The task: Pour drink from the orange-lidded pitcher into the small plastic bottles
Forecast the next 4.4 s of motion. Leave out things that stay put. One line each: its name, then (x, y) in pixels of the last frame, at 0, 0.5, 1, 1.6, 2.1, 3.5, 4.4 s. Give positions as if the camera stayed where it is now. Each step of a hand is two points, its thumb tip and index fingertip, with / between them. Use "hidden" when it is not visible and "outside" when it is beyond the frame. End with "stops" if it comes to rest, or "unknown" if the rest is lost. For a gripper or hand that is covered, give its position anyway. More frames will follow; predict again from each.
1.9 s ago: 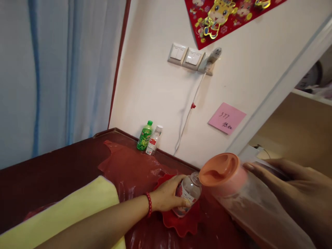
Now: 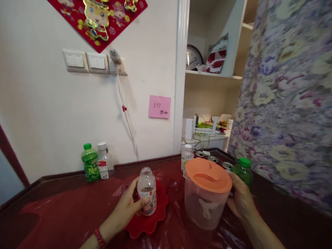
orange-lidded pitcher: (206, 194) (208, 193) (209, 193) (208, 192) (206, 184) stops
small round clear bottle with fruit label: (147, 192) (148, 191) (149, 191) (147, 190) (143, 192) (143, 198) (143, 199)
white bottle cap: hidden hidden outside outside outside (147, 178) (140, 178)
left hand: (150, 196)/(146, 177) (151, 195)/(147, 177) (152, 195)/(150, 175) (151, 193)/(147, 175) (147, 196)/(142, 180) (146, 210)/(144, 183) (146, 213)/(143, 186)
right hand: (227, 174)/(225, 179) (231, 172)/(225, 179) (231, 172)/(224, 178) (229, 171)/(224, 175) (231, 245)/(226, 229) (146, 182)/(142, 177) (135, 178)/(137, 171)

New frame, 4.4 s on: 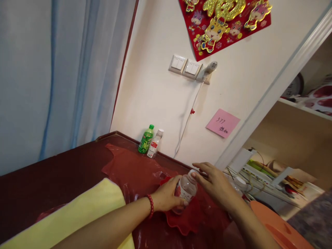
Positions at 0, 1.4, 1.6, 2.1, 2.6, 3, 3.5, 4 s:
right hand: (193, 172)/(190, 167) (191, 172)/(191, 169) (194, 175)/(191, 168) (191, 173)/(191, 168) (195, 175)/(190, 169) (193, 176)/(192, 171) (196, 175)/(194, 174) (196, 175)/(194, 168)

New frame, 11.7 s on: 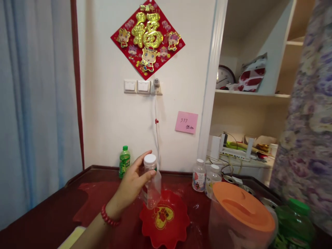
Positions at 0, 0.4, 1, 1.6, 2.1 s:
left hand: (154, 170)/(150, 152) (160, 192)/(159, 160) (159, 200)/(174, 171) stops

